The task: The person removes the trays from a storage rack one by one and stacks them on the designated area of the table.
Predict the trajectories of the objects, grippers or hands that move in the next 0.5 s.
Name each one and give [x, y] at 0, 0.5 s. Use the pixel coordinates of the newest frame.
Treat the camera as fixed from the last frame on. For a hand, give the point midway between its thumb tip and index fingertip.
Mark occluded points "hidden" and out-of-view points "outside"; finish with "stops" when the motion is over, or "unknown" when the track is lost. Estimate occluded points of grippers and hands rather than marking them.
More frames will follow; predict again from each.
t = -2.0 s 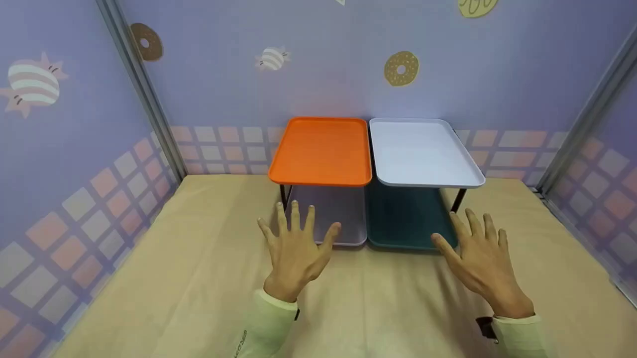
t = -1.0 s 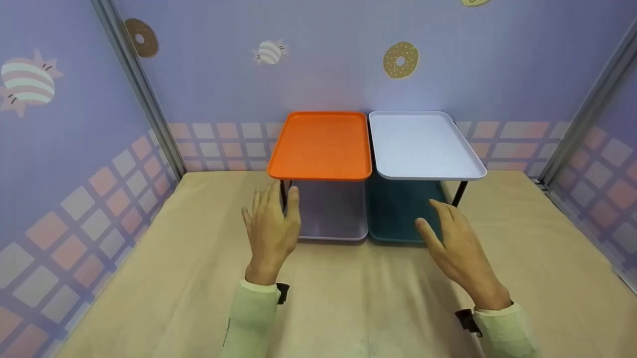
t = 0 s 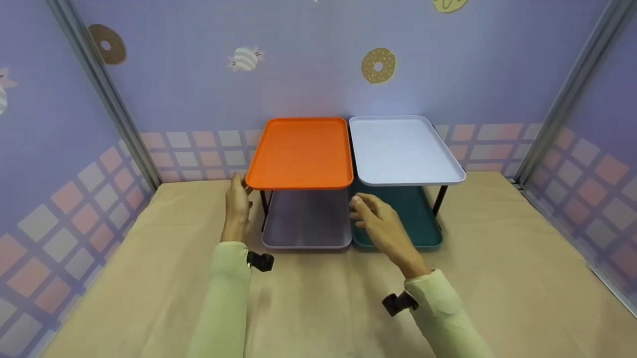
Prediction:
right hand: [351, 192] [341, 182]

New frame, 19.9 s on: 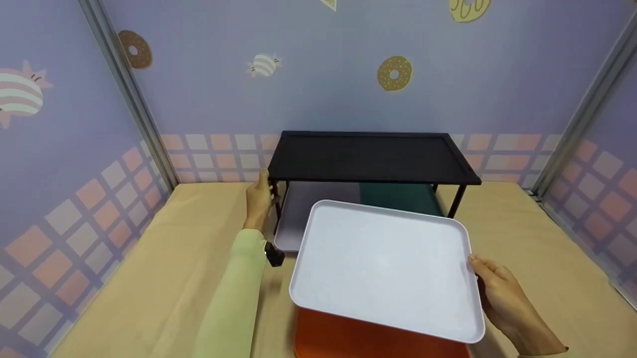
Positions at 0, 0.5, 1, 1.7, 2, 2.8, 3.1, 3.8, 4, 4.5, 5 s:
white tray: [387, 267] [387, 278] [387, 283] [388, 293] [387, 297] [385, 306] [383, 308] [383, 311] stops
right hand: [458, 253] [452, 260] [450, 263] [450, 270] [449, 272] [448, 279] [445, 280] [446, 285] [446, 286] [446, 282] [450, 255]

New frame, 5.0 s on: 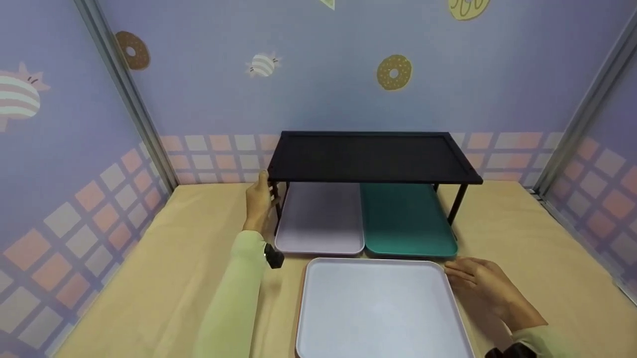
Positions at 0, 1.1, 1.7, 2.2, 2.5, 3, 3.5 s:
right hand: [451, 256] [446, 241] [441, 234] [442, 234] [440, 231] [443, 238] [444, 236]

